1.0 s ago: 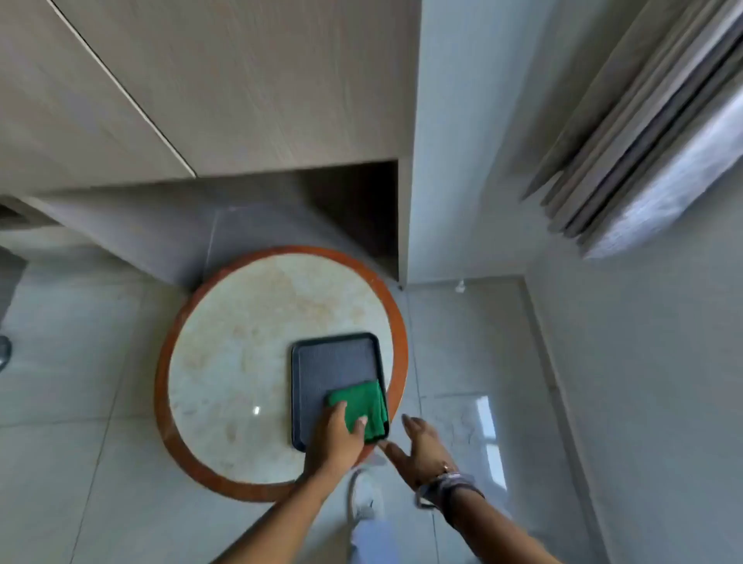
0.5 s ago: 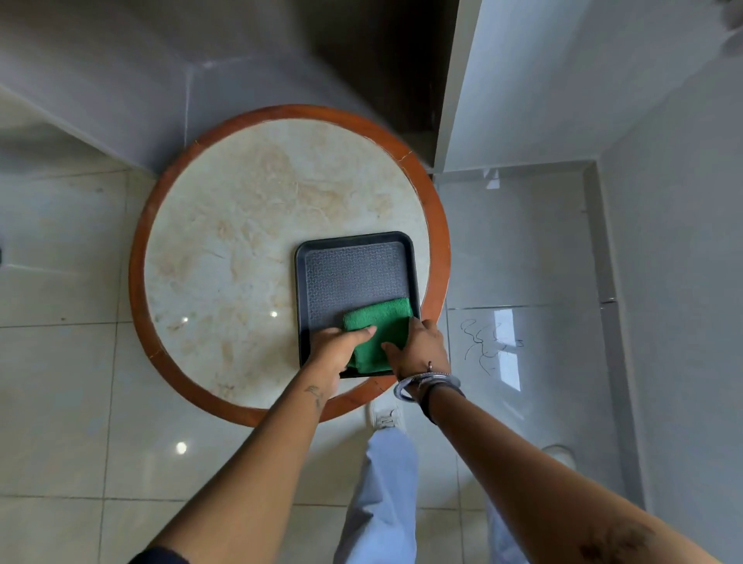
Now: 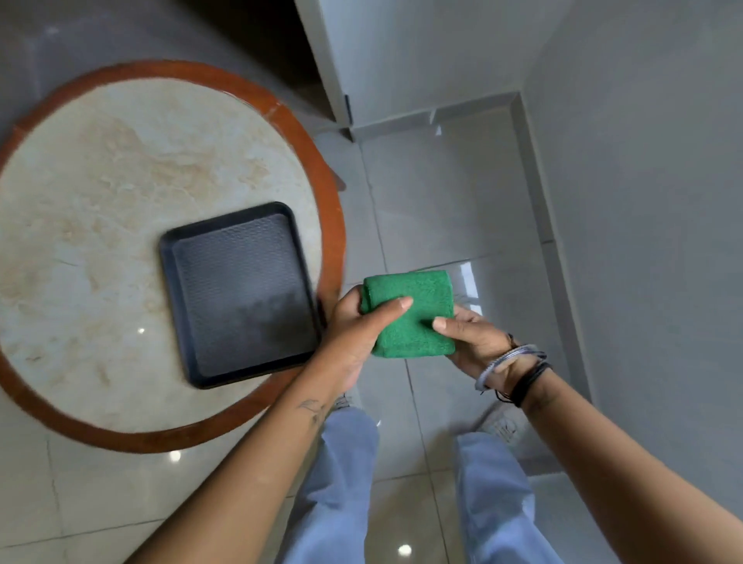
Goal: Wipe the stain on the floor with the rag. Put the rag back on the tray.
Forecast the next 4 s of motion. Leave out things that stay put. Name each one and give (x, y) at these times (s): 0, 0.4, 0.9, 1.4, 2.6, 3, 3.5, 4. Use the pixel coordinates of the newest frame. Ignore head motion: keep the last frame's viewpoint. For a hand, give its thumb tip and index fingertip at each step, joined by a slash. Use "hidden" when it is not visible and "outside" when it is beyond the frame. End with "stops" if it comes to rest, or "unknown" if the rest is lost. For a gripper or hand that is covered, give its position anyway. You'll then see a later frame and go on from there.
folded green rag: (410, 314) (503, 302) (453, 322) (478, 308) (432, 282) (459, 273) (465, 323) (479, 283)
left hand: (408, 305)/(403, 296) (413, 313)/(390, 295) (395, 340)/(388, 298) (389, 340)/(385, 297) (387, 341)/(384, 297) (388, 340)/(384, 297) (402, 340)/(386, 318) (460, 247)/(463, 267)
right hand: (423, 324)/(407, 305) (497, 313)/(503, 307) (438, 345)/(456, 321) (458, 324)/(477, 308) (410, 302)/(428, 283) (441, 295)/(453, 275) (472, 338)/(470, 332) (508, 286)/(483, 268)

